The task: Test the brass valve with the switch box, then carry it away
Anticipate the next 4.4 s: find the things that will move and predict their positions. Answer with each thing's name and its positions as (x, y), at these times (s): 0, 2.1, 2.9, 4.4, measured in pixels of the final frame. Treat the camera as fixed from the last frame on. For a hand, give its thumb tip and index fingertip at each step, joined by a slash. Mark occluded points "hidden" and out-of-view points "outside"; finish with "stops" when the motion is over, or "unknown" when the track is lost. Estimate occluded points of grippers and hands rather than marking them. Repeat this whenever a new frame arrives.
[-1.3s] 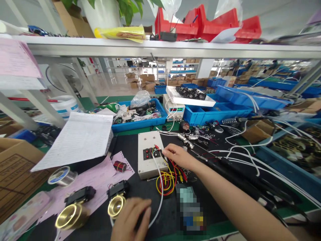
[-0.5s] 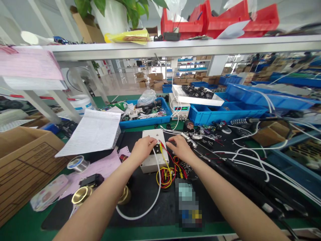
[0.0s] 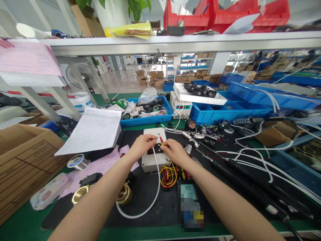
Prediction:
handheld meter with red and yellow leads: (190, 206) (190, 206) (215, 208) (183, 108)
left hand: (157, 140)/(158, 139) (150, 232)/(150, 212) (192, 173)/(187, 146) (163, 110)/(158, 120)
right hand: (163, 146)/(163, 148) (203, 214)/(202, 191) (214, 196)/(198, 171) (180, 109)/(182, 109)

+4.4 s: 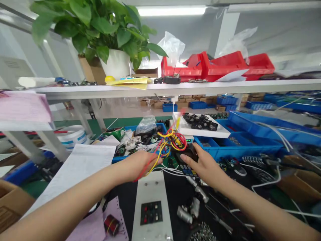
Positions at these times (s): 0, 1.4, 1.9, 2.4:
handheld meter with red and yellow leads: (187, 157) outside (27, 65) (9, 84)
left hand: (162, 158)/(156, 169) outside unknown
right hand: (183, 155)/(185, 153) outside (57, 69)/(54, 71) (74, 56)/(63, 61)

